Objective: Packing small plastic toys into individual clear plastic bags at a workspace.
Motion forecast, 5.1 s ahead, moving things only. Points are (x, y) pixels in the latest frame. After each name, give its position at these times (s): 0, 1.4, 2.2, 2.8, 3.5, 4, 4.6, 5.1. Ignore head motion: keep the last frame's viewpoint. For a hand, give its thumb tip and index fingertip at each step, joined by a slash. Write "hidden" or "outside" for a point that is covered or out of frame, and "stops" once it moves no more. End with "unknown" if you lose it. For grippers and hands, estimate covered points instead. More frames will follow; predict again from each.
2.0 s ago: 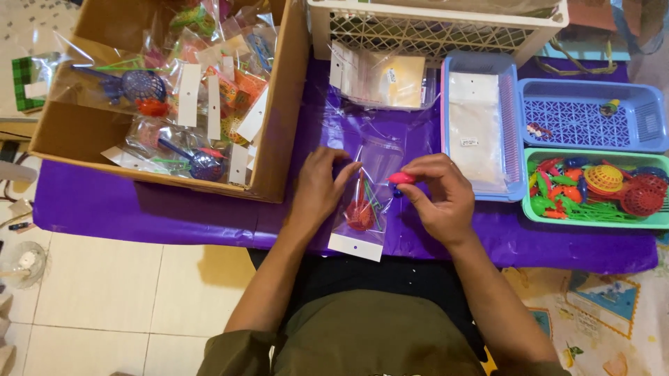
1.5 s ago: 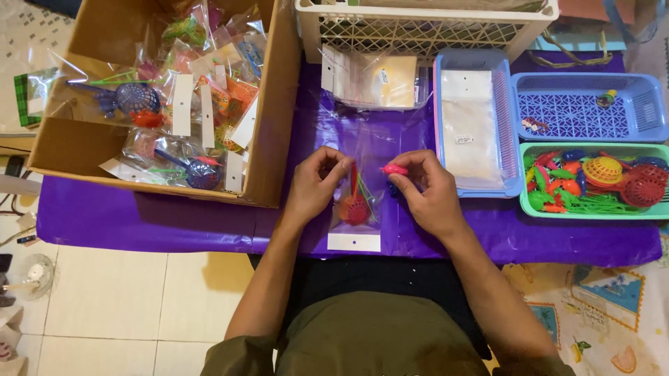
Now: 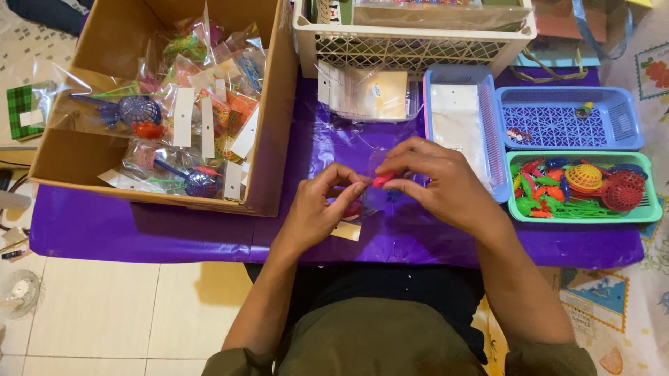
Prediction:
clear bag with white header and red toy scoop: (355, 201) (369, 200) (368, 204) (357, 203) (359, 208) (361, 205) (361, 208) (367, 196)
pink toy fish: (383, 179) (382, 210) (381, 214) (371, 211) (371, 209) (374, 206) (374, 211) (382, 202)
dark blue toy fish: (393, 194) (393, 194) (393, 194) (392, 202) (391, 208) (409, 210) (389, 173) (388, 172)
left hand: (360, 186)/(358, 185) (374, 206)/(378, 194) (384, 226)/(385, 199) (369, 219)/(369, 203) (369, 212)/(366, 199) (369, 210)/(368, 196) (374, 219)/(373, 203) (379, 215)/(380, 194)
right hand: (381, 184)/(377, 174) (390, 177)/(379, 177) (390, 178)/(381, 174) (383, 189)/(378, 175) (387, 219)/(384, 203) (411, 214)/(407, 200) (397, 172)/(390, 169) (402, 171)/(389, 171)

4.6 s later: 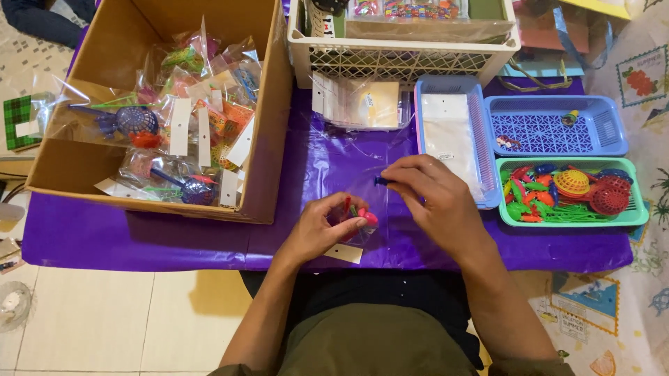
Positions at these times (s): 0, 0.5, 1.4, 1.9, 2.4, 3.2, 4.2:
clear bag with white header and red toy scoop: (355, 215) (361, 204) (367, 177) (355, 182) (337, 186) (345, 194) (358, 229)
pink toy fish: (369, 218) (376, 209) (374, 191) (373, 180) (353, 186) (359, 198) (371, 234)
dark blue toy fish: (382, 181) (380, 182) (369, 170) (358, 173) (342, 175) (348, 189) (361, 221)
left hand: (369, 226)/(367, 211) (373, 222)/(374, 202) (370, 196)/(375, 169) (368, 194)/(367, 165) (354, 192)/(355, 168) (337, 173)/(354, 166) (343, 198)/(347, 193)
right hand: (390, 180)/(383, 177) (394, 178)/(382, 179) (375, 177)/(369, 156) (375, 166)/(369, 166) (355, 172)/(350, 171) (382, 165)/(387, 136) (381, 202)/(381, 204)

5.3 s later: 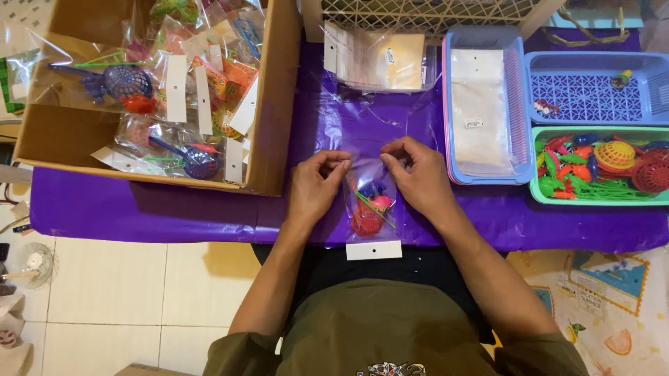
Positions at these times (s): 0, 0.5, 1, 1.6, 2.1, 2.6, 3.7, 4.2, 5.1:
thin clear adhesive backing strip: hidden hidden hidden hidden (371, 142) (427, 76) (327, 68) hidden hidden
left hand: (349, 165)/(350, 157) (350, 172)/(349, 161) (347, 173)/(361, 164) (348, 176)/(361, 171) (349, 180)/(365, 164) (345, 174)/(359, 145) (348, 174)/(358, 161) (355, 172)/(358, 160) (354, 163)/(352, 150)
right hand: (382, 157)/(383, 150) (387, 162)/(396, 120) (356, 143)/(359, 147) (354, 146)/(358, 138) (385, 112)/(388, 112) (443, 56)/(441, 59) (327, 59)/(305, 42) (393, 148)/(394, 130) (381, 165)/(380, 154)

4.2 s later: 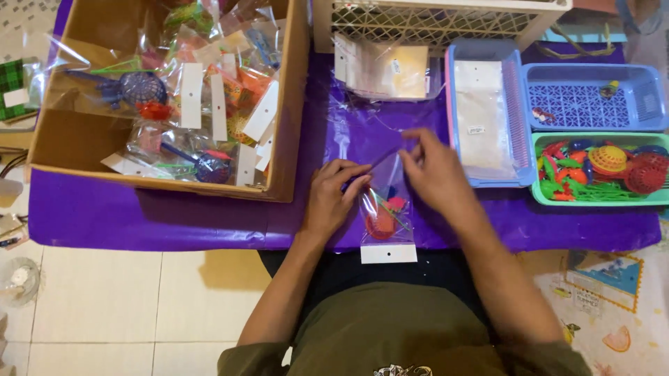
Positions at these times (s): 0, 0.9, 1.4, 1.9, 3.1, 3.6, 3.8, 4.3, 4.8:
clear bag with white header and red toy scoop: (386, 211) (384, 215) (384, 218) (380, 217) (381, 216) (382, 216) (385, 214) (380, 211) (370, 198)
pink toy fish: (396, 203) (391, 211) (391, 209) (388, 208) (389, 207) (388, 205) (389, 202) (386, 203) (385, 195)
dark blue toy fish: (391, 192) (380, 201) (382, 198) (380, 197) (378, 196) (376, 195) (378, 192) (373, 192) (369, 185)
left hand: (367, 178)/(371, 166) (364, 169)/(362, 157) (358, 171)/(360, 165) (353, 169)/(357, 160) (348, 175)/(353, 171) (342, 190)/(353, 169) (338, 190)/(351, 169) (338, 189)/(348, 153) (368, 204)/(356, 188)
right hand: (403, 154)/(404, 137) (392, 171)/(390, 160) (391, 169)/(390, 155) (391, 165)/(390, 161) (399, 172)/(390, 173) (395, 183)/(365, 177) (410, 184)/(386, 175) (371, 181)/(373, 165) (380, 160)/(378, 135)

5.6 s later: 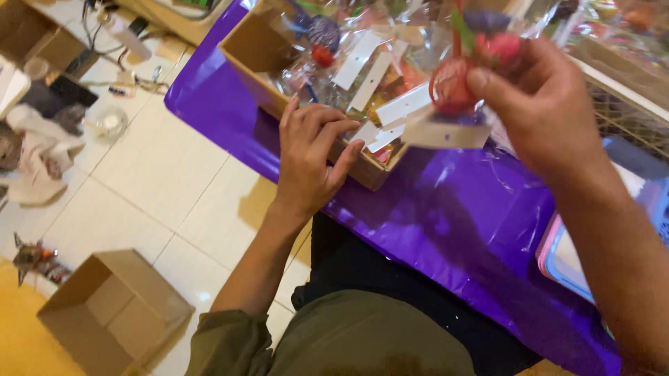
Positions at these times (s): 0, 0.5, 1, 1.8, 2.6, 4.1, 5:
clear bag with white header and red toy scoop: (465, 73) (371, 79) (366, 80) (360, 95) stops
pink toy fish: (500, 47) (368, 59) (368, 59) (372, 82) stops
dark blue toy fish: (485, 21) (359, 43) (358, 44) (361, 64) stops
left hand: (362, 139)/(353, 125) (352, 142)/(353, 138) (351, 141)/(355, 138) (427, 235)/(445, 224) (463, 253)/(472, 206) outside (475, 253)/(475, 203)
right hand: (469, 80)/(477, 58) (373, 81)/(383, 63) (372, 85)/(386, 71) (491, 236)/(518, 193) (469, 258)/(503, 230) (470, 256)/(503, 230) (576, 286)/(587, 275)

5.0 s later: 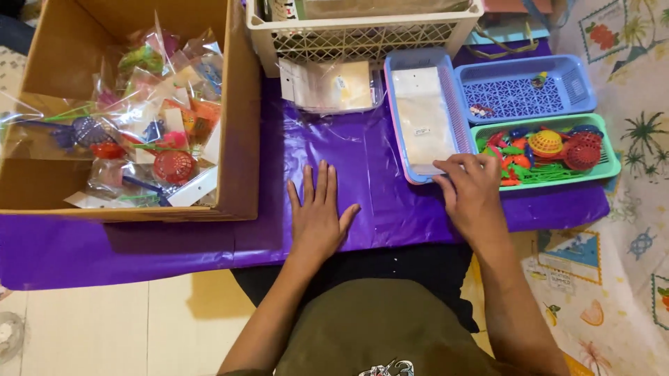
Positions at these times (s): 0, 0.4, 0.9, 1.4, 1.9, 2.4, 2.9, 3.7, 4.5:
empty clear bag with white header: (423, 120) (423, 120) (422, 119) (424, 120) (428, 132) (423, 128) (425, 119) (454, 139) (359, 215)
right hand: (435, 177)/(434, 164) (433, 173)/(431, 173) (440, 168)/(442, 165) (446, 164)/(443, 160) (442, 156)/(441, 154) (442, 155)/(441, 153) (436, 163)/(437, 161) (574, 140)/(565, 148) (414, 190)/(418, 187)

